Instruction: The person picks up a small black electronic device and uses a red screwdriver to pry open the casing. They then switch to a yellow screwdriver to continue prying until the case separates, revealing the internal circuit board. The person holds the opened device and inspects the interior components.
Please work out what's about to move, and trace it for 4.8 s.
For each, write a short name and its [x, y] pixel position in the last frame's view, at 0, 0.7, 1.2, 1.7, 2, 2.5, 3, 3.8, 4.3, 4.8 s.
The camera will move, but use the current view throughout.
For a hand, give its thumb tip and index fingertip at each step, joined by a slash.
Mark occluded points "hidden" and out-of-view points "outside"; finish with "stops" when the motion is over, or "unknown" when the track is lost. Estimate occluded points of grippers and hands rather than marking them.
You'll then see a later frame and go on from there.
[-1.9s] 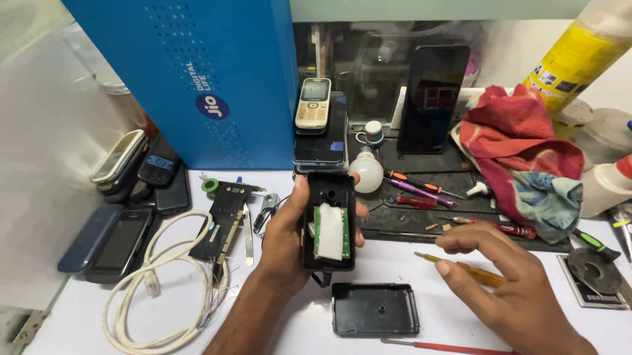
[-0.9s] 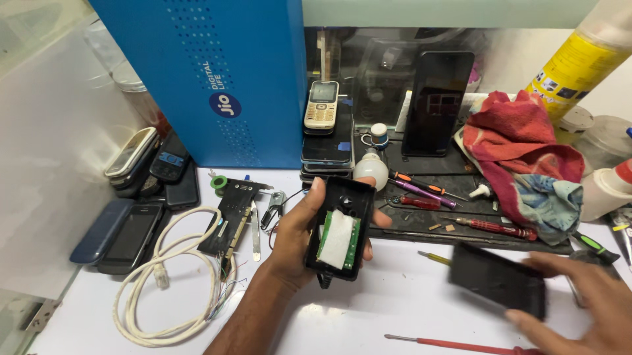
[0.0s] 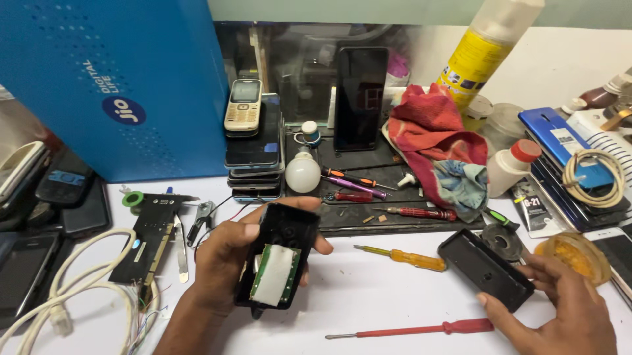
black charger body with green circuit board: [278, 256] [285, 251] [291, 249] [302, 252] [309, 254] [309, 251] [307, 253] [313, 252] [319, 257] [314, 248]
black plastic casing cover: [486, 271] [451, 260] [476, 266] stops
white foam pad: [274, 275] [283, 267] [296, 263] [316, 256] [322, 260] [349, 256] [380, 271] hidden hidden hidden
left hand: [254, 229]/[314, 203] [265, 224]/[315, 203] [270, 226]/[307, 207] [281, 244]/[314, 202] [285, 253]/[320, 201] [283, 240]/[318, 200] [277, 238]/[318, 197] [293, 248]/[317, 203] [302, 253]/[321, 209] [300, 225]/[313, 202]
right hand: [488, 301]/[539, 260] [433, 279]/[438, 255] [384, 274]/[390, 248] [312, 279]/[333, 253] [316, 276]/[334, 261] [361, 258]/[362, 251] [391, 280]/[400, 280] [325, 294]/[338, 249] [329, 289]/[335, 254] [349, 252]/[329, 256]

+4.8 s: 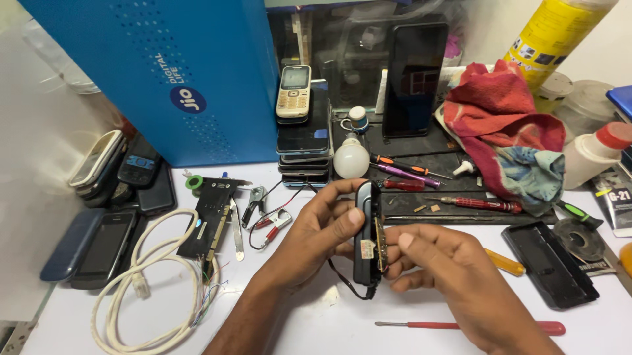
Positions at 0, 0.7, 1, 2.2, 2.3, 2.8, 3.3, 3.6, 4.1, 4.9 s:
black charger body with green circuit board: [369, 235] [368, 233] [369, 234] [361, 235] [361, 235] [364, 235] [369, 231] [369, 235] [380, 241] [359, 209]
left hand: [358, 211]/[368, 189] [357, 207]/[368, 189] [352, 208]/[372, 187] [331, 200]/[348, 203] [330, 200]/[350, 201] [335, 198]/[356, 193] [342, 205]/[356, 185] [353, 221]/[357, 180] [364, 232]/[369, 184] [320, 189]/[338, 161]
right hand: [406, 240]/[383, 243] [404, 236]/[385, 244] [409, 236]/[394, 234] [412, 216]/[382, 232] [417, 216]/[385, 232] [425, 213]/[390, 229] [413, 232]/[397, 232] [388, 259]/[392, 227] [388, 270]/[396, 235] [392, 262]/[381, 270]

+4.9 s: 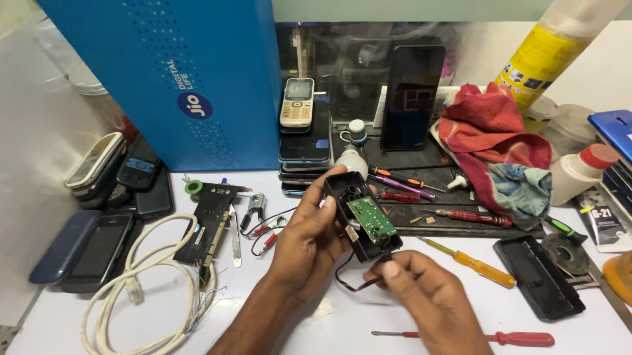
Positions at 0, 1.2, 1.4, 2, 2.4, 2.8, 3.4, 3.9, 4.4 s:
black charger body with green circuit board: [362, 217] [321, 232] [331, 234] [339, 232] [342, 233] [350, 232] [349, 236] [343, 242] [349, 249]
left hand: [327, 196]/[343, 169] [287, 191]/[334, 188] [293, 188]/[334, 193] [297, 192]/[328, 197] [301, 193]/[326, 195] [305, 192]/[344, 193] [302, 191]/[365, 198] [314, 204]/[350, 210] [332, 201]/[351, 228]
right hand: [393, 269]/[381, 277] [336, 288]/[348, 284] [348, 289]/[354, 285] [359, 281]/[360, 269] [356, 279]/[360, 275] [369, 276]/[362, 263] [368, 285]/[359, 276] [344, 274]/[358, 236] [354, 272]/[361, 249]

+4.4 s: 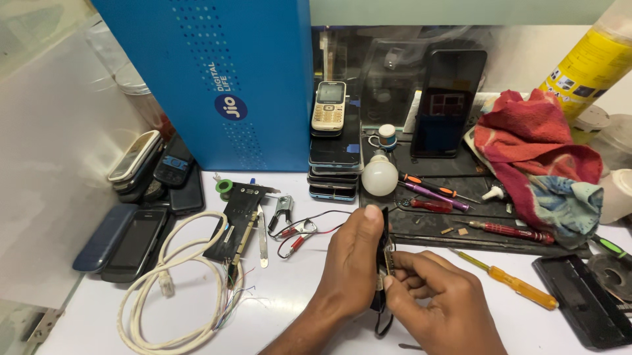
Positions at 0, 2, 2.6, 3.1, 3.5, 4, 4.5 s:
black charger body with green circuit board: [383, 258] [462, 102] [419, 228] [421, 238] [425, 234] [431, 236] [432, 238]
left hand: [370, 209]/[385, 237] [520, 5]/[470, 76] [388, 182]/[429, 202] [388, 197]/[418, 210] [396, 189]/[420, 199] [397, 192]/[422, 197] [395, 192]/[427, 201]

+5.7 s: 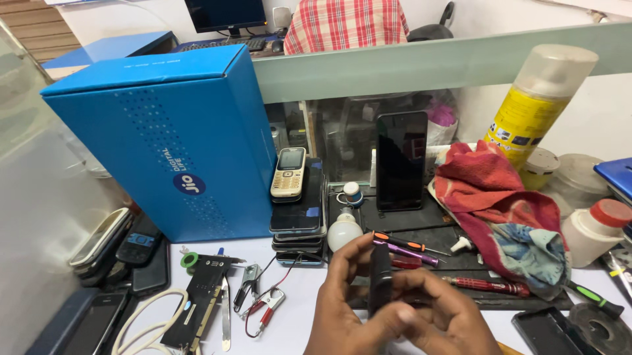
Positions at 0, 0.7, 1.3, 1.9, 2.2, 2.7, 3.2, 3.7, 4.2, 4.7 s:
black charger body with green circuit board: [381, 282] [411, 289] [410, 292] [396, 292] [374, 310] [376, 316] [376, 313] [362, 317] [368, 322] [370, 325]
left hand: [408, 308]/[373, 238] [411, 321]/[369, 248] [416, 321]/[369, 256] [386, 301]/[364, 249] [341, 272]/[375, 275] [349, 282]/[377, 284] [335, 264]/[370, 277] [321, 252]/[369, 274] [326, 268]/[366, 275] [333, 273]/[377, 290]
right hand: [405, 313]/[394, 282] [448, 291]/[423, 282] [445, 292]/[420, 282] [420, 292]/[402, 275] [379, 343]/[384, 301] [380, 345]/[385, 310] [381, 345]/[387, 313] outside/[379, 285] [392, 332]/[372, 297] [394, 319]/[377, 300]

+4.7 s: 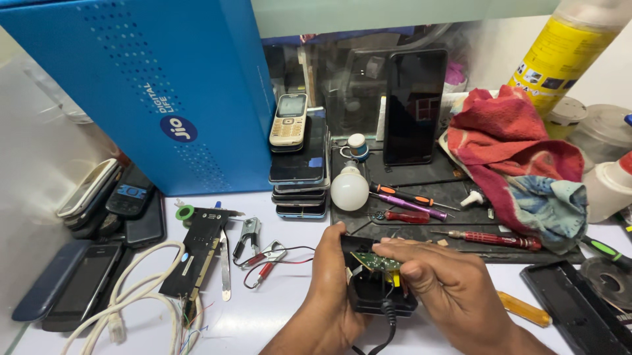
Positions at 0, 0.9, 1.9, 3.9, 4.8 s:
left hand: [339, 223]/[385, 241] [352, 220]/[379, 244] [372, 227]/[417, 270] unknown
right hand: [406, 269]/[386, 250] [410, 276]/[401, 255] [466, 256]/[423, 230] [448, 282]/[447, 263] [461, 281]/[455, 270]

